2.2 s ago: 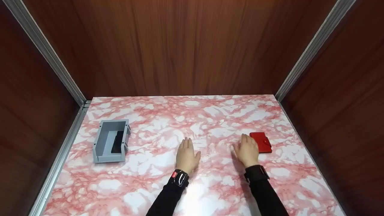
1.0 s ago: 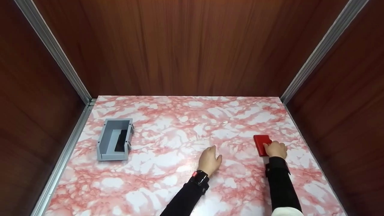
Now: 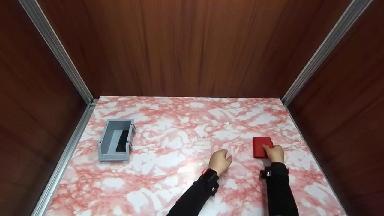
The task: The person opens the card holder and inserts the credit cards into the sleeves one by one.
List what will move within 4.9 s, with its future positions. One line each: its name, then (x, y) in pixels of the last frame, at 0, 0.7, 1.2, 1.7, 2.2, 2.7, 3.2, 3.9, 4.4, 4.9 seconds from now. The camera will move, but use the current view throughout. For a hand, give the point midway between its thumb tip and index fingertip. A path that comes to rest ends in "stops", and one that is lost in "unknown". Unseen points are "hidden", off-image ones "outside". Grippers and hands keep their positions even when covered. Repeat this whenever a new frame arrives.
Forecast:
red card holder: (263, 147) (247, 145) (234, 144) (223, 142) (207, 142) (199, 144) (198, 146) stops
left hand: (232, 154) (235, 148) (230, 142) (218, 139) (204, 139) (196, 141) (196, 144) stops
right hand: (270, 145) (255, 143) (241, 141) (230, 139) (215, 140) (207, 144) stops

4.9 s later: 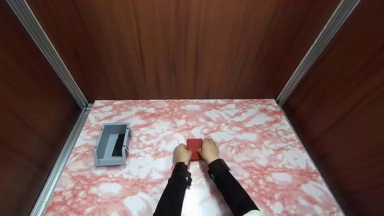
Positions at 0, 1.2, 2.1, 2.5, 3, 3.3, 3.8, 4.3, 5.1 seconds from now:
right hand: (203, 146) (206, 145) (206, 146) (207, 145) (211, 143) (213, 144) stops

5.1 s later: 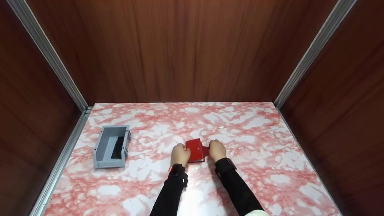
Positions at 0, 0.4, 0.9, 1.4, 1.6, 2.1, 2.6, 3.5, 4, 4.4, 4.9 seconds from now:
red card holder: (194, 151) (196, 150) (195, 149) (195, 149) (195, 149) (195, 150) (194, 151) (189, 151) stops
left hand: (190, 146) (202, 144) (204, 149) (202, 150) (202, 149) (197, 148) (190, 147) (179, 151) (176, 153) stops

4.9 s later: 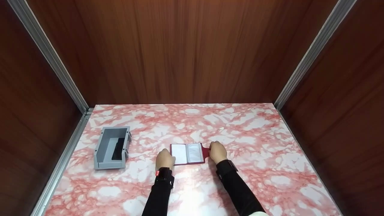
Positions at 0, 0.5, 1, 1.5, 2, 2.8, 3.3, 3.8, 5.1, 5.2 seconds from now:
right hand: (213, 149) (213, 148) (209, 145) (203, 143) (202, 144) (202, 145) (200, 147) (198, 149) (189, 148) (189, 148)

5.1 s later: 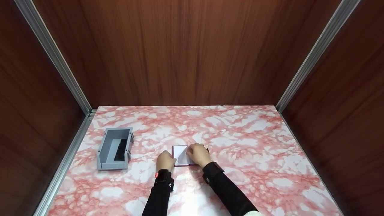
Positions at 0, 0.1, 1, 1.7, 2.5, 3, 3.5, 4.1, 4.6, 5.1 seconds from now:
right hand: (191, 150) (191, 150) (189, 154) (190, 154) (190, 155) (190, 155) (190, 154) (197, 147) (202, 145) (204, 144)

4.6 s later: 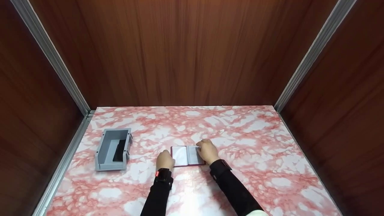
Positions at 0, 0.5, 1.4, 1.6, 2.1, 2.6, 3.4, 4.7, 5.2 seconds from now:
left hand: (174, 157) (174, 157) (174, 157) (174, 157) (175, 157) (176, 152) (140, 135) (120, 151) (121, 151)

